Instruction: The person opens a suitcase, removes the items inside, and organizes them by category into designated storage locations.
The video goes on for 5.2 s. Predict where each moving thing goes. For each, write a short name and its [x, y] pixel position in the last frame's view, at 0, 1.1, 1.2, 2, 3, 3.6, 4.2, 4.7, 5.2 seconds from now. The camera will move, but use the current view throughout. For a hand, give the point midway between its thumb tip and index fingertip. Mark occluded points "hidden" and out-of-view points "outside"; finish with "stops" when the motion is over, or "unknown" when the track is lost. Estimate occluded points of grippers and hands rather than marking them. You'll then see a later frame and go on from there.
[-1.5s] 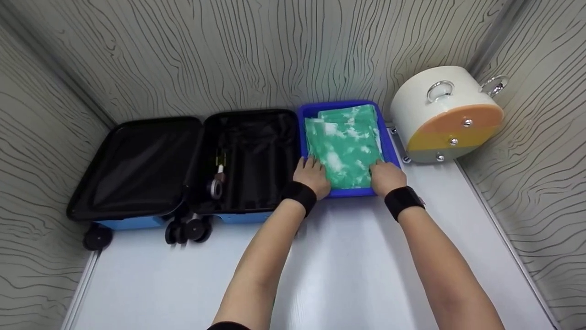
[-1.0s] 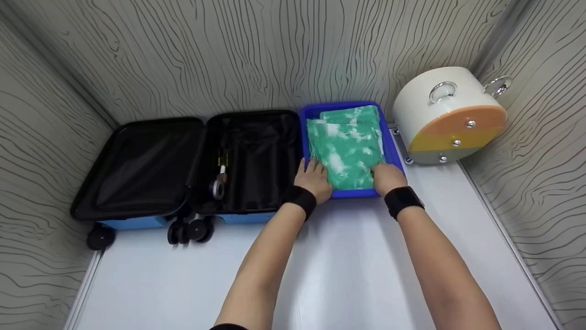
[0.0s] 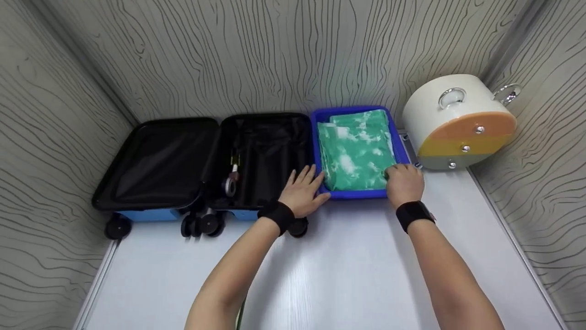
white round drawer organizer: [458, 122] [458, 122] [458, 122] [452, 125] [453, 140] [462, 153] [480, 195] [471, 221] [459, 234]
left hand: [333, 191] [319, 200] unknown
right hand: [396, 181] [447, 122] [462, 110] [457, 107] [453, 122] [458, 138] [474, 160] [467, 172] [442, 181]

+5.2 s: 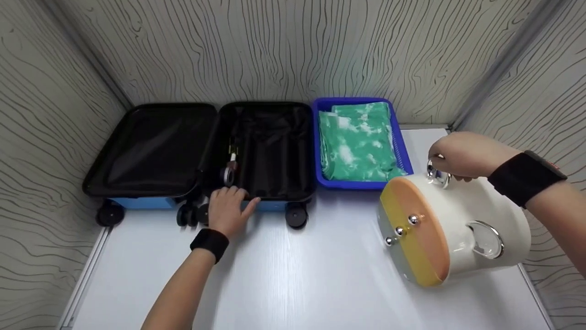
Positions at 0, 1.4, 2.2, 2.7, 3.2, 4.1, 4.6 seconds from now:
white round drawer organizer: [453, 226] [427, 230] stops
orange drawer: [421, 222] [421, 222] [421, 222] [389, 219] [382, 220] [366, 222] [369, 224]
left hand: [260, 205] [260, 206] [349, 214] [389, 225] [375, 225] [338, 222] [265, 175]
right hand: [440, 173] [441, 187] [435, 214] stops

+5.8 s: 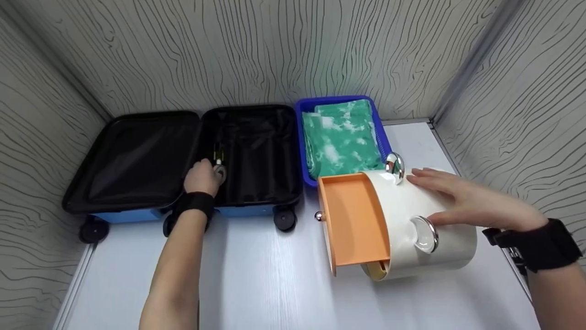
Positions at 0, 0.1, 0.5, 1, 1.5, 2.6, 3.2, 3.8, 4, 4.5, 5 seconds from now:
orange drawer: [353, 221] [353, 221] [353, 221] [353, 221] [353, 221] [353, 221] [354, 220] [362, 221] [363, 220] [371, 218] [372, 217]
round silver compact: [220, 173] [224, 167] [273, 152] [335, 163] [361, 206] [369, 212] [369, 212] [369, 212] [369, 212] hidden hidden
left hand: [223, 178] [229, 171] [272, 152] [330, 161] [362, 203] [361, 191] [328, 225] [349, 224] [355, 223] [368, 222] [375, 222]

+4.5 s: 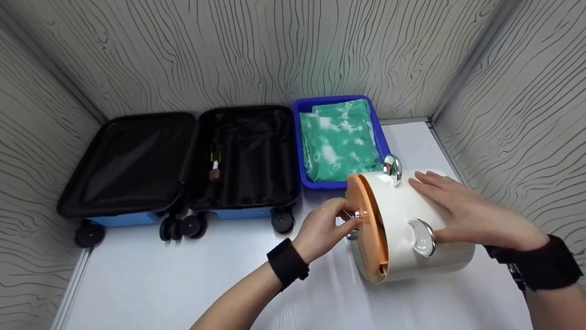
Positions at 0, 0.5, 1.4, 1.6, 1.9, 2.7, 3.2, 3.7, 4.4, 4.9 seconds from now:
yellow drawer: [363, 255] [363, 255] [359, 231] [359, 231] [357, 230] [343, 229] stops
left hand: [366, 224] [373, 224] [364, 236] [364, 236] [359, 236] [325, 239] [320, 239] [295, 222] [231, 175] [227, 187]

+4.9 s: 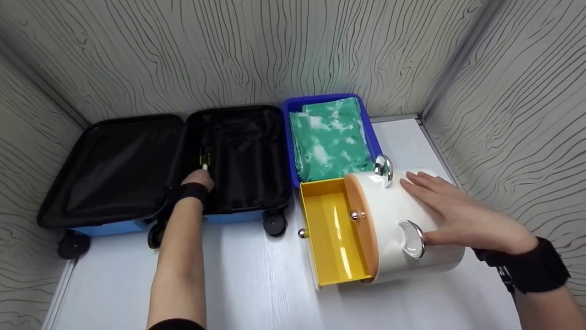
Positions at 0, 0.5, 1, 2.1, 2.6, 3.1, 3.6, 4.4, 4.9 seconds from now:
small brown bottle with white cap: [205, 169] [206, 172] hidden [336, 221] [342, 241] [341, 241] [336, 243] stops
left hand: [217, 191] [218, 192] [215, 203] [335, 233] [349, 244] [350, 245] [313, 214] [314, 242] [324, 240]

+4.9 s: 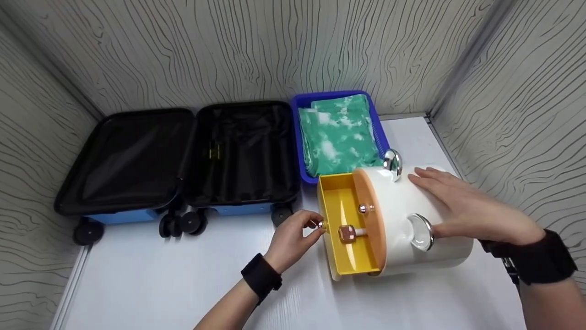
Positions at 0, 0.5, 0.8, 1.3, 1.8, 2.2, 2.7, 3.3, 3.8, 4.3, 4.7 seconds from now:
yellow drawer: [348, 225] [356, 225] [358, 225] stops
gray-green drawer: hidden hidden hidden [355, 244] [353, 236] [355, 236] [350, 232] [336, 233] stops
left hand: [331, 233] [353, 231] [363, 231] [360, 230] [356, 239] [357, 239] [343, 241] [317, 244] [306, 234] [265, 194] [240, 169]

